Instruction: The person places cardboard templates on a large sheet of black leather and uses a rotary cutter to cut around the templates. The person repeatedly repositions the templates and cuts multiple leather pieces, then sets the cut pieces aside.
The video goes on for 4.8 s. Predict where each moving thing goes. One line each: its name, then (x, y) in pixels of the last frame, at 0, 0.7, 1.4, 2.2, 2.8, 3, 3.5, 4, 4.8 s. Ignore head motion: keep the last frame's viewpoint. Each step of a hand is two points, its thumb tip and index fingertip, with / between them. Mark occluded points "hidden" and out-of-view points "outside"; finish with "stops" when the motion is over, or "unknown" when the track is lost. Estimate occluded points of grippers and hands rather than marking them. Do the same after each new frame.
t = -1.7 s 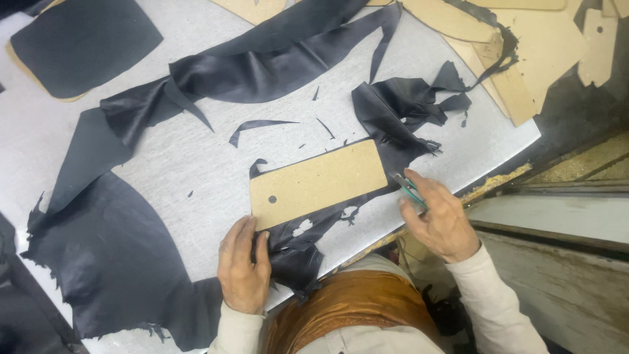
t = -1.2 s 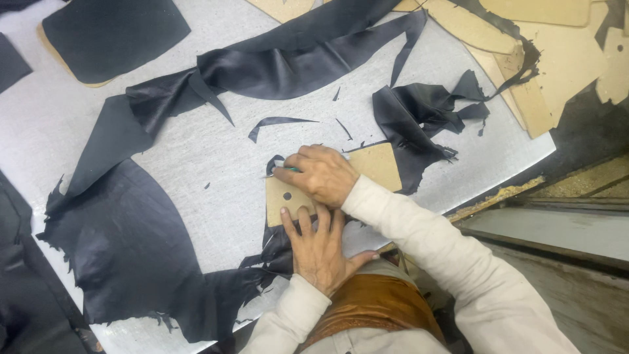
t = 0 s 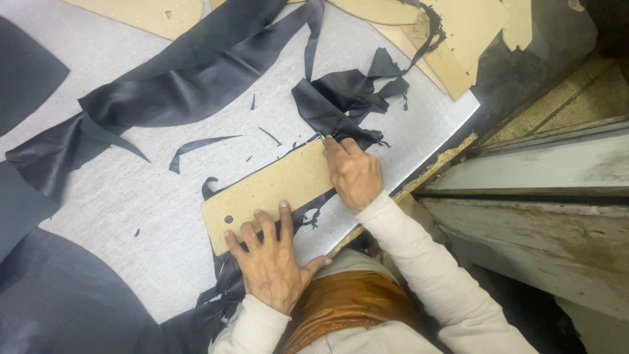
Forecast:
wide rectangular cardboard template: (273, 195) (278, 190) (301, 175) (288, 189) (278, 195) (270, 200) (272, 188) (286, 197) (346, 95)
teal-handled cutter: (325, 143) (372, 213) (333, 219) (288, 226) (287, 229) (389, 163) (362, 206) (352, 166) (420, 157)
rectangular black leather piece: hidden hidden hidden hidden hidden hidden hidden (265, 169) (216, 215)
left hand: (328, 262)/(282, 201) (297, 249)/(276, 206) (269, 182)/(293, 165) (215, 226)/(225, 203) (228, 219)/(262, 180) (220, 219)/(259, 182) (249, 228)/(237, 185) (239, 244)/(205, 223) (156, 255)/(134, 247)
right hand: (331, 154)/(331, 138) (363, 214)/(365, 198) (247, 266)/(241, 248) (256, 258)/(236, 251) (249, 261)/(250, 253) (339, 189)/(330, 181) (341, 203)/(344, 181) (323, 173)/(329, 146) (405, 127)/(406, 114)

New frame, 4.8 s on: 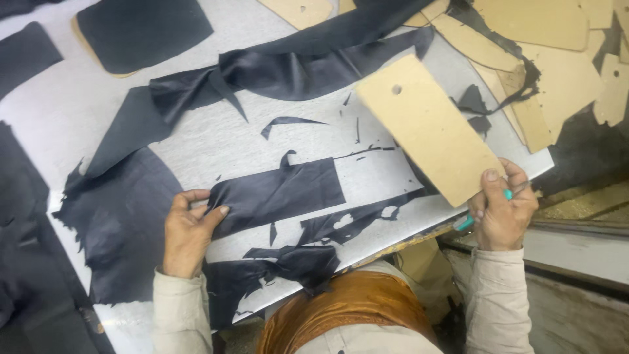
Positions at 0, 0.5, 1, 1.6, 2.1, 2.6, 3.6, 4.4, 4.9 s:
wide rectangular cardboard template: (430, 130) (308, 197) outside (24, 175) (24, 175) (24, 175) hidden hidden hidden
teal-handled cutter: (489, 207) (376, 190) (365, 190) (357, 203) (345, 249) (554, 92) (463, 188) (444, 202) (420, 189)
rectangular black leather piece: (277, 196) (283, 176) outside (43, 123) (43, 123) (43, 123) hidden hidden hidden
ragged black leather scrap: (359, 218) (359, 218) (359, 218) (359, 218) (374, 181) (463, 127) hidden (403, 209) (440, 212)
left hand: (222, 209)/(208, 195) (233, 221)/(232, 207) outside (292, 336)/(296, 309) (347, 325)/(341, 310) (271, 263)/(250, 239) unknown
right hand: (485, 174)/(488, 164) (353, 182)/(353, 166) (347, 181)/(356, 164) (341, 198)/(350, 180) (337, 254)/(335, 238) (503, 95)/(511, 97) (445, 174)/(459, 161) (431, 197)/(436, 193) (407, 186)/(421, 187)

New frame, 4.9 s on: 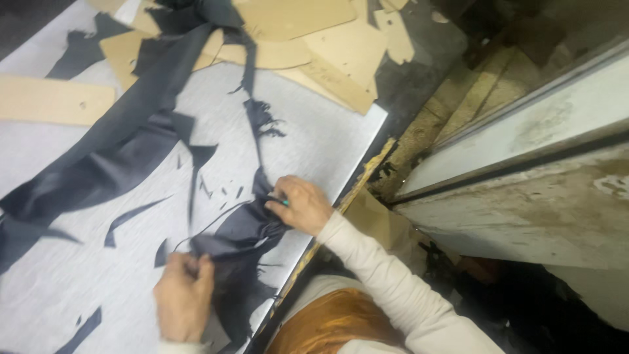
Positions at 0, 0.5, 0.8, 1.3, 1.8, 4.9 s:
teal-handled cutter: (281, 201) (246, 203) (292, 196) (322, 187) (316, 187) (412, 60)
ragged black leather scrap: (236, 246) (204, 255) (195, 264) (226, 256) (236, 245) (245, 190)
right hand: (269, 205)/(281, 198) (238, 209)/(239, 188) (269, 196)/(270, 178) (303, 186)/(304, 173) (307, 180)/(308, 158) (402, 39)/(398, 34)

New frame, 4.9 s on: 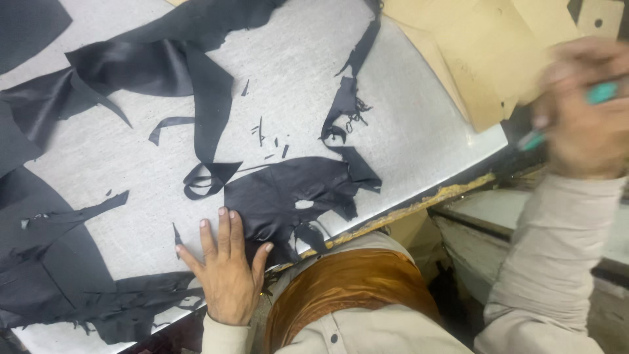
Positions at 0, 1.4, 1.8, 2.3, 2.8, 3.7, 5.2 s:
teal-handled cutter: (580, 108) (360, 194) (307, 174) (330, 167) (336, 178) (252, 242) (418, 186)
narrow cardboard template: hidden (273, 198) (275, 193) (272, 198) (281, 193) (283, 193) (285, 185)
left hand: (269, 246)/(233, 215) (262, 237)/(242, 218) (332, 250)/(291, 204) (334, 251)/(294, 204) (297, 227)/(299, 192) (268, 178)/(298, 172) (257, 188)/(288, 169)
right hand: (592, 73)/(590, 63) (360, 203)/(355, 170) (264, 200)/(249, 187) (286, 192)/(273, 180) (341, 187)/(342, 173) (253, 248)/(251, 231) (386, 187)/(382, 175)

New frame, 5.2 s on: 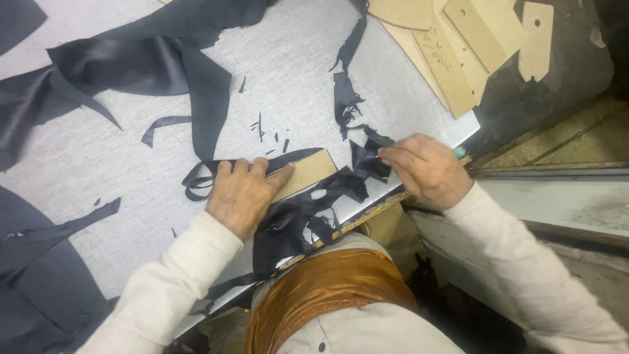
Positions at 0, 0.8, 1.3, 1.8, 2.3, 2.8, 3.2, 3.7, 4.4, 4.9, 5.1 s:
teal-handled cutter: (423, 155) (379, 144) (291, 221) (277, 225) (290, 233) (341, 223) (357, 189) (309, 228) (415, 117) (394, 121) (366, 122)
narrow cardboard template: (290, 178) (212, 218) (206, 226) stops
narrow black leather strip: hidden (321, 147) (209, 293) outside hidden hidden hidden hidden hidden hidden hidden
ragged black leather scrap: (310, 208) (310, 208) (310, 208) (310, 208) (310, 208) (311, 215) (319, 226) (281, 237) (333, 161) (365, 150) (361, 153)
left hand: (260, 187)/(288, 163) (229, 247)/(190, 227) (217, 310)/(225, 291) outside outside/(100, 329) (359, 313)/(350, 278) (300, 249)/(276, 236) (265, 265)/(250, 252) outside (225, 196)/(169, 184) (231, 147)/(213, 141)
right hand: (391, 163)/(387, 151) (357, 129)/(365, 127) (264, 226)/(256, 201) (258, 228)/(262, 218) (271, 235)/(278, 226) (318, 221)/(317, 200) (346, 188)/(352, 182) (284, 240)/(279, 210) (389, 121)/(392, 123) (376, 115)/(400, 89) (356, 123)/(361, 112)

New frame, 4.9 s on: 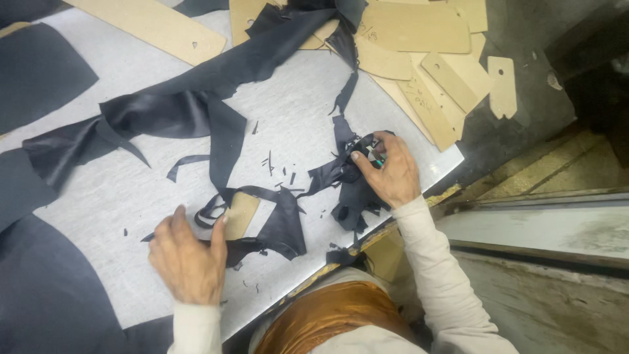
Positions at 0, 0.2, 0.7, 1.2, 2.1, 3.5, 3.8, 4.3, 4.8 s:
teal-handled cutter: (374, 159) (352, 160) (374, 167) (353, 80) (397, 164) (252, 232) (232, 235) (416, 147) (310, 226)
narrow cardboard template: (239, 216) (239, 216) (239, 216) (239, 216) (239, 216) (215, 260) (198, 256) (348, 139) (352, 149)
ragged black leather scrap: (349, 182) (347, 186) (341, 201) (343, 199) (349, 198) (309, 240) (309, 240) (309, 240) (277, 248)
long black leather remnant: (177, 110) (177, 110) (177, 110) (177, 110) (177, 110) (177, 110) (177, 110) (155, 100) (146, 100)
left hand: (227, 220)/(180, 207) (236, 179)/(221, 173) (273, 192)/(240, 174) (324, 82)/(313, 75) (321, 186)/(320, 179) (204, 310)/(187, 302) (186, 293)/(177, 286) (237, 176)/(215, 171) (254, 236)/(254, 216)
right hand: (358, 154)/(377, 134) (343, 161)/(347, 153) (371, 171)/(364, 150) (355, 87)/(355, 79) (385, 163)/(391, 151) (219, 269)/(198, 258) (212, 250)/(205, 246) (394, 130)/(411, 115) (284, 221)/(273, 208)

